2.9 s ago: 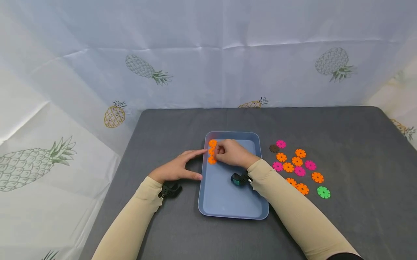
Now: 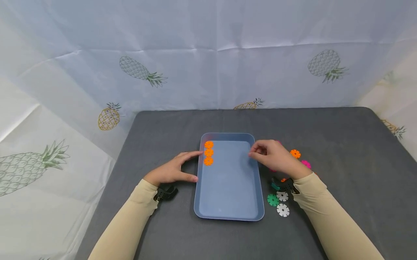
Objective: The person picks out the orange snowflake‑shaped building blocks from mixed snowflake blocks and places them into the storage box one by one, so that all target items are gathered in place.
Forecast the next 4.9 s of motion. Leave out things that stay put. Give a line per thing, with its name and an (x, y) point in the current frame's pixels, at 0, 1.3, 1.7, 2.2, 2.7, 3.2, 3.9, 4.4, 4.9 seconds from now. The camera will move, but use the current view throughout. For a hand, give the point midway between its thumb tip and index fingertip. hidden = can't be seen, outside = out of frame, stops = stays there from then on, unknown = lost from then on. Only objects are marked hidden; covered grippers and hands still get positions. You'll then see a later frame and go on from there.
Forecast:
right hand: (252, 157) (275, 162) (279, 162) (279, 160) (278, 160) (279, 160) (280, 160) (279, 159) (276, 158)

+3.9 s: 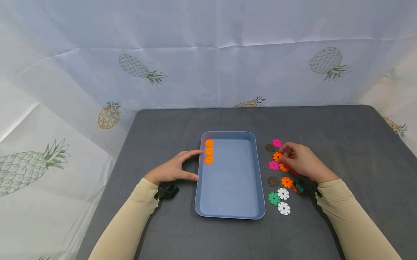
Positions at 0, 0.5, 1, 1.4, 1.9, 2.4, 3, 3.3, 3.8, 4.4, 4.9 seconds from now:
orange snowflake block: (278, 156) (275, 157) (272, 156) (270, 155) (268, 152) (264, 150) (257, 150) (251, 149) (242, 151) (233, 152) (227, 154)
right hand: (281, 158) (280, 158) (277, 156) (274, 154) (272, 152) (269, 149) (261, 149) (255, 149) (245, 149) (235, 151) (228, 153)

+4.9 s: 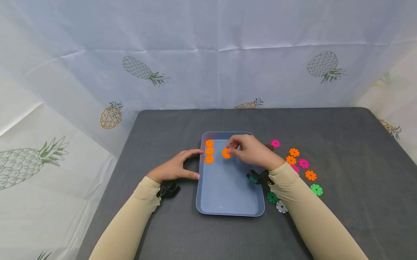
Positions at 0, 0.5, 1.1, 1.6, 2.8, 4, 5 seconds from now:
orange snowflake block: (227, 153) (218, 158) (212, 162) (209, 164) (207, 167) stops
right hand: (228, 152) (220, 157) (214, 160) (210, 163) (211, 166) (211, 166) (212, 162)

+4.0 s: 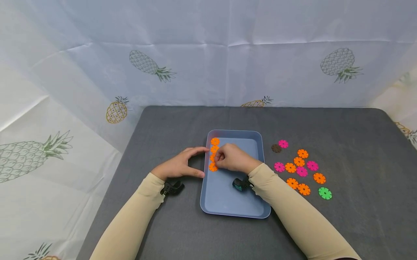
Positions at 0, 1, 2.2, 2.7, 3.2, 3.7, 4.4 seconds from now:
right hand: (217, 165) (217, 161) (229, 158) (237, 160) (248, 162) (259, 163) (278, 165)

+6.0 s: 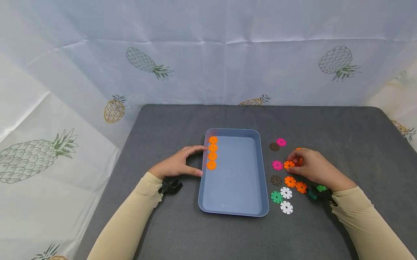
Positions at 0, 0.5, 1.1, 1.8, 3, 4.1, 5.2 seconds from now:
orange snowflake block: (289, 166) (289, 166) (288, 167) (282, 160) (265, 148) (239, 151) (218, 159)
right hand: (289, 169) (291, 165) (291, 166) (287, 160) (270, 147) (242, 150) (219, 157)

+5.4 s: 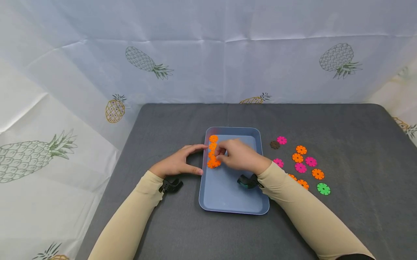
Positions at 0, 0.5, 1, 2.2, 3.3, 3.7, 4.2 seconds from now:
orange snowflake block: (216, 161) (213, 168) (212, 173) (215, 175) (211, 173) stops
right hand: (217, 159) (214, 165) (213, 170) (217, 172) (215, 170) (216, 170) (219, 170)

